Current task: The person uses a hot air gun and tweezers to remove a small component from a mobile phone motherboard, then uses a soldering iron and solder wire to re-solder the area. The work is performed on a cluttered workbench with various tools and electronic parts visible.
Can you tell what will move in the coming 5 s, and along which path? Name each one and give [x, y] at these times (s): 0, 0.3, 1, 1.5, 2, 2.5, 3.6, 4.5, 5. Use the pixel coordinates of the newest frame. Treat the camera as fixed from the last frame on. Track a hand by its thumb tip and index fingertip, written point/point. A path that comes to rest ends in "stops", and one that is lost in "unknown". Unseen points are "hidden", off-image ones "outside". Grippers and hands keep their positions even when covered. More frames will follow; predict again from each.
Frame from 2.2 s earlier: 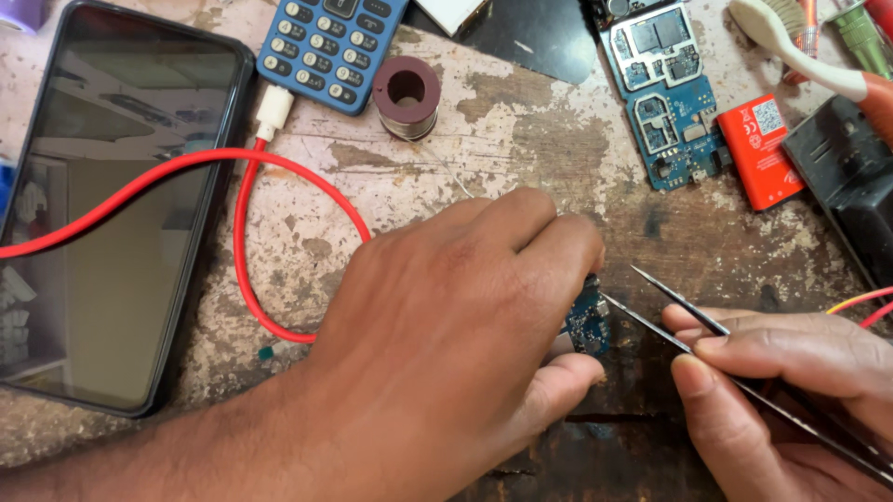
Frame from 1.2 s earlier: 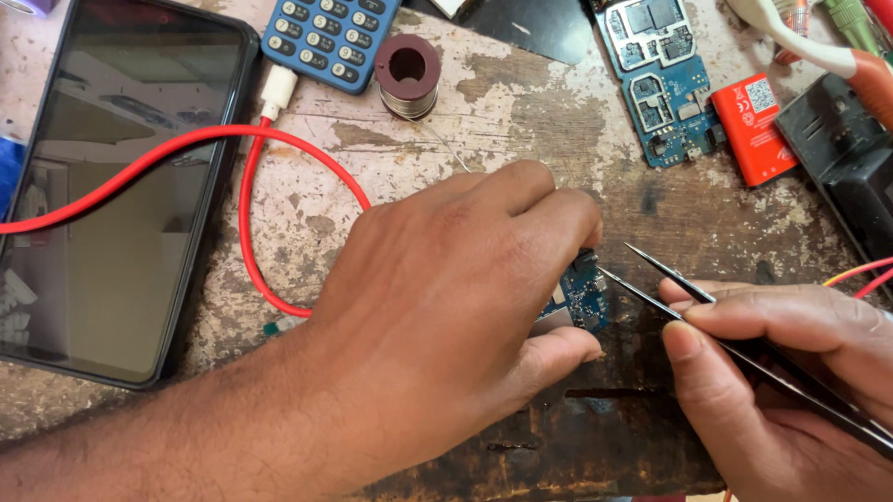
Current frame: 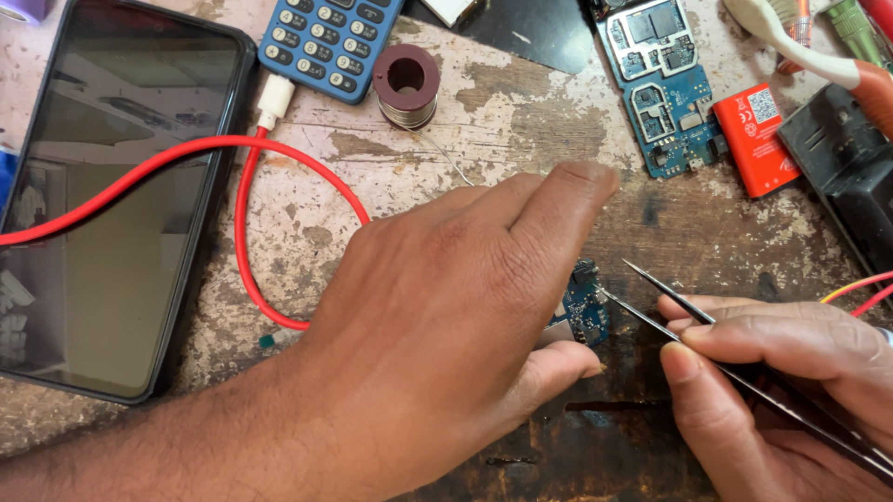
left hand: [584, 372]/[595, 179] [583, 374]/[597, 164] [585, 372]/[598, 154] [585, 372]/[597, 153] [586, 372]/[594, 154] [587, 372]/[598, 148] [585, 380]/[597, 158] stops

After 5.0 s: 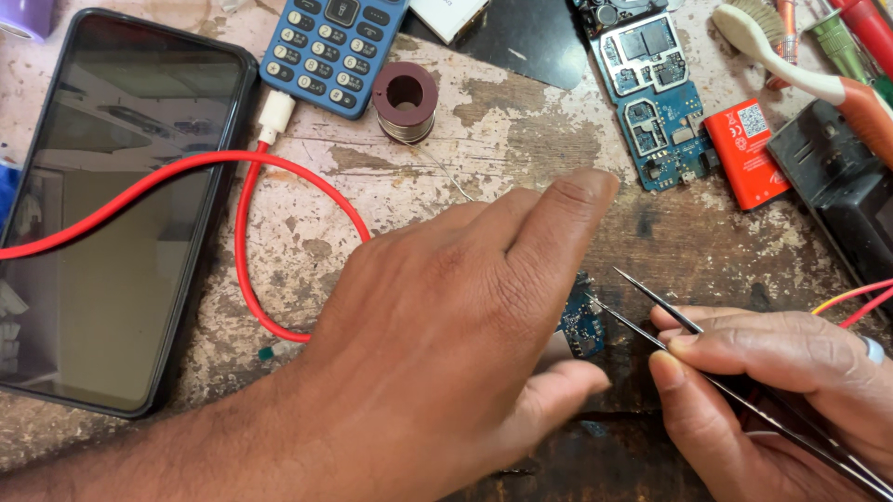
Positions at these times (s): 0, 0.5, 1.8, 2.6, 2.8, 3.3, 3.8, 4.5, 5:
black metal tweezers: [754, 393] [751, 394] [755, 399] [754, 401] [749, 408] [750, 400] [748, 399] [767, 390] [808, 369]
blue phone motherboard: [579, 319] [578, 320] [580, 324] [580, 323] [580, 322] [578, 324] [577, 324] [575, 333] [568, 341]
left hand: [587, 396]/[591, 171] [571, 387]/[592, 168] [578, 393]/[594, 172] [577, 395]/[594, 170] [576, 394]/[595, 169] [576, 396]/[593, 173] [576, 394]/[592, 170] [560, 393]/[610, 181] [564, 412]/[566, 260]
right hand: [658, 350]/[700, 341] [658, 350]/[701, 341] [662, 352]/[706, 342] [659, 355]/[703, 342] [657, 358]/[694, 344] [659, 353]/[698, 344] [657, 353]/[700, 345] [689, 357]/[728, 348] [766, 344]/[792, 348]

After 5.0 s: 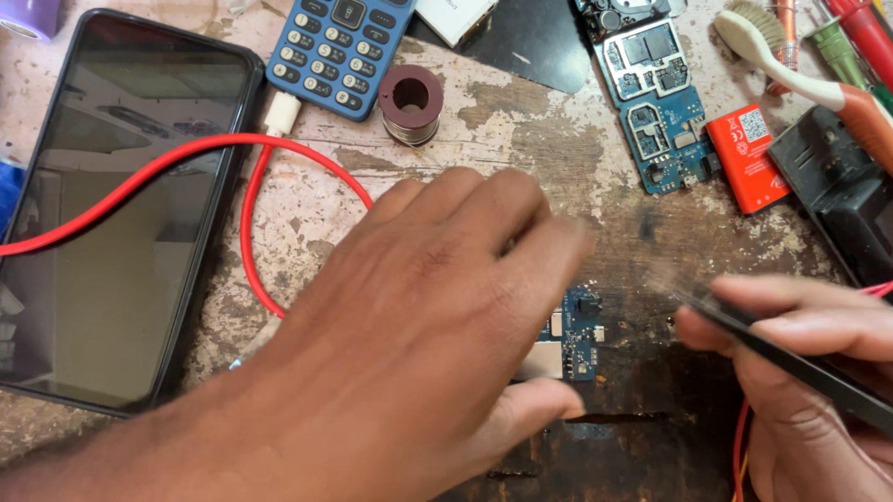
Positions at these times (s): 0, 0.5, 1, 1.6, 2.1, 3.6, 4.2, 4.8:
black metal tweezers: [802, 365] [780, 368] [788, 384] [810, 338] [832, 291] [799, 354] stops
blue phone motherboard: [569, 335] [593, 331] [596, 320] [604, 293] [610, 293] [616, 282] stops
left hand: [565, 405]/[568, 256] [557, 388]/[571, 295] [571, 389]/[569, 288] [577, 340]/[604, 245] [581, 348]/[615, 233] [586, 342]/[623, 225] stops
right hand: [762, 342]/[787, 346] [757, 341]/[791, 327] [744, 341]/[737, 327] [740, 291]/[777, 274] [721, 271]/[767, 246] [692, 301]/[733, 291] [696, 297]/[732, 290] [697, 295]/[736, 289]

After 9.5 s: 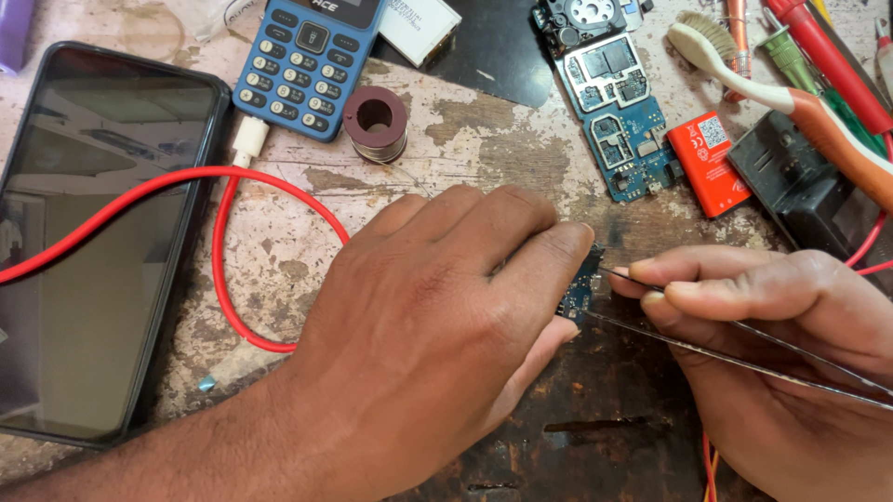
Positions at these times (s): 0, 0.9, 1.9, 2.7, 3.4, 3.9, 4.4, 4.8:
black metal tweezers: [758, 353] [759, 352] [757, 351] [759, 355] [762, 352] [792, 325] [665, 203] [690, 236]
blue phone motherboard: [580, 287] [580, 289] [580, 289] [581, 291] [579, 291] [578, 292] [584, 294] [588, 303]
right hand: [659, 303]/[692, 291] [658, 306]/[695, 292] [656, 306]/[692, 294] [656, 307]/[691, 297] [655, 304]/[689, 294] [703, 286]/[751, 265] [708, 255]/[739, 193] outside

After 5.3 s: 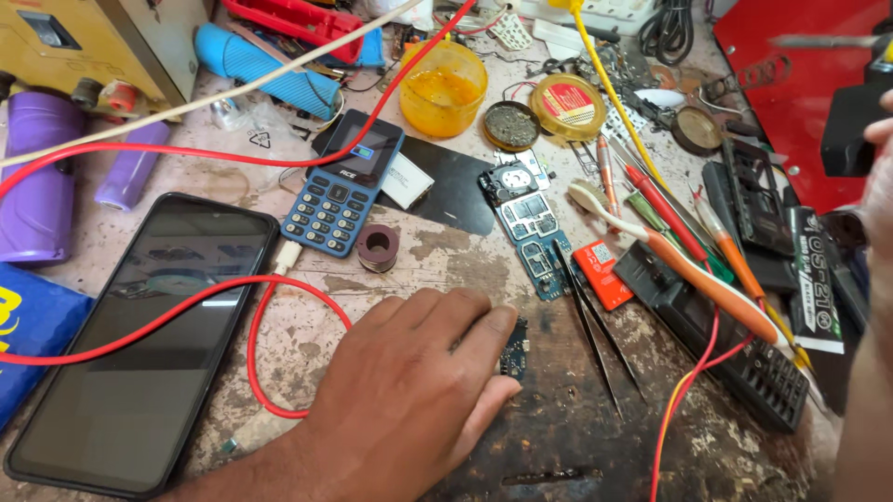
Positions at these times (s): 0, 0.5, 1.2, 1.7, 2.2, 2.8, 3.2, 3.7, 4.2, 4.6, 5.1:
yellow-handled soldering iron: [876, 47] [724, 92] [787, 379] [759, 408] [763, 402] [754, 402] [754, 401] [752, 401] [755, 411] stops
left hand: [507, 398]/[508, 316] [505, 399]/[508, 314] [495, 389]/[503, 287] [490, 385]/[508, 274] [485, 360]/[509, 268] [472, 363]/[502, 265] [471, 366]/[500, 265] [466, 369]/[499, 265] [471, 359]/[503, 266] [475, 354]/[504, 267] [478, 357]/[507, 270]
right hand: [857, 61]/[856, 60] [715, 62]/[702, 100] [863, 393]/[822, 378] [851, 418]/[813, 405] [848, 419]/[809, 406] [840, 424]/[803, 413] [839, 425]/[802, 414] [838, 427]/[800, 418] [840, 432]/[801, 423] stops

